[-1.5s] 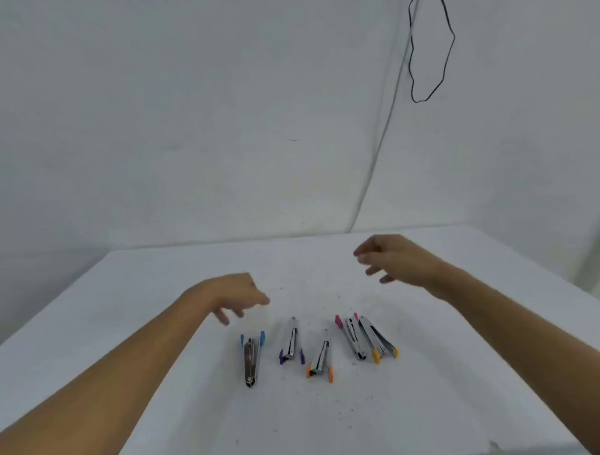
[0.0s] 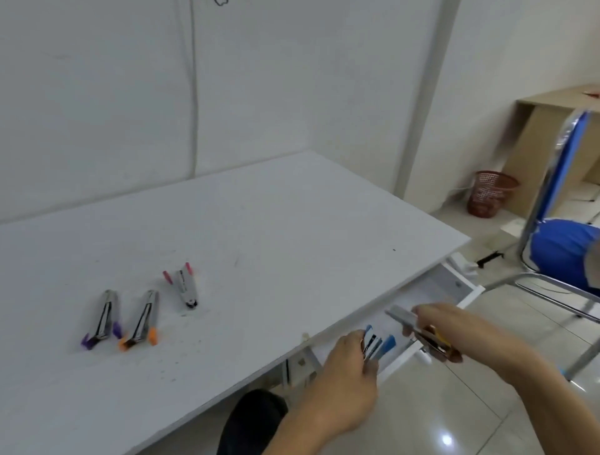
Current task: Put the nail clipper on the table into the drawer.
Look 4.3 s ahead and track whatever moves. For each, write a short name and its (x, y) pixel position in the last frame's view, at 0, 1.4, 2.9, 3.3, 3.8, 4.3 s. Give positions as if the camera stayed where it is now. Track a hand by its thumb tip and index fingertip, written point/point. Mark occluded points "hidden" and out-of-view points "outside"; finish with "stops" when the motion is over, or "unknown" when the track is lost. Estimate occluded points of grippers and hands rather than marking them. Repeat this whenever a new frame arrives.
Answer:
blue-tipped metal stapler: (375, 345) (345, 345) stops
yellow-tipped metal stapler: (424, 333) (369, 334) stops
orange-tipped metal stapler: (142, 322) (142, 322) (344, 325) (404, 322) (400, 302) (392, 312)
pink-tipped metal stapler: (184, 286) (184, 286) (379, 305) (449, 308) (420, 285) (415, 293)
left hand: (377, 350)/(380, 339) (332, 341)/(342, 327) (351, 332)/(350, 343) (419, 332)/(410, 324) (414, 313)/(409, 308) (425, 341)/(423, 320)
right hand: (417, 321)/(409, 340) (337, 310)/(334, 318) (386, 308)/(383, 321) (453, 312)/(444, 304) (426, 294)/(433, 300) (430, 300)/(411, 294)

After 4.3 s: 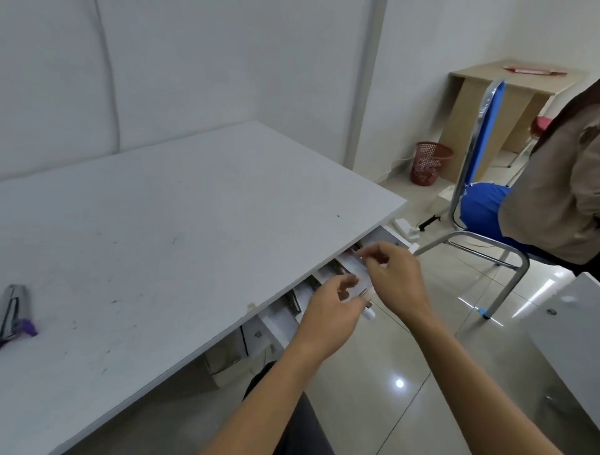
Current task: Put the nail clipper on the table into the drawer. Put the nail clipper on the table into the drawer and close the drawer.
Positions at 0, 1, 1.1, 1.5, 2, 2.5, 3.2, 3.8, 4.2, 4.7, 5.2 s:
purple-tipped metal stapler: (16, 314) (16, 314) (14, 311) (126, 298) (323, 285) (329, 272) (332, 272) (327, 278) (316, 294) stops
white desk drawer: (333, 291) (333, 291) (333, 291) (333, 291) (333, 291) (333, 291) (333, 291) (333, 291) (333, 291) (341, 291) (340, 279)
left hand: (365, 296)/(363, 278) outside outside (90, 366)/(97, 327) (281, 300)/(281, 264) (302, 285)/(304, 243) (299, 284)/(304, 244) (300, 283)/(303, 243) (292, 299)/(293, 257) (277, 352)/(258, 296) (306, 352)/(268, 267)
right hand: (370, 259)/(354, 255) outside/(44, 302) outside/(40, 304) (120, 304)/(148, 309) (335, 278)/(336, 300) (323, 276)/(339, 277) (336, 276)/(344, 274) (321, 280)/(331, 269) (329, 277)/(320, 280) (331, 306)/(346, 286) (337, 304)/(354, 280)

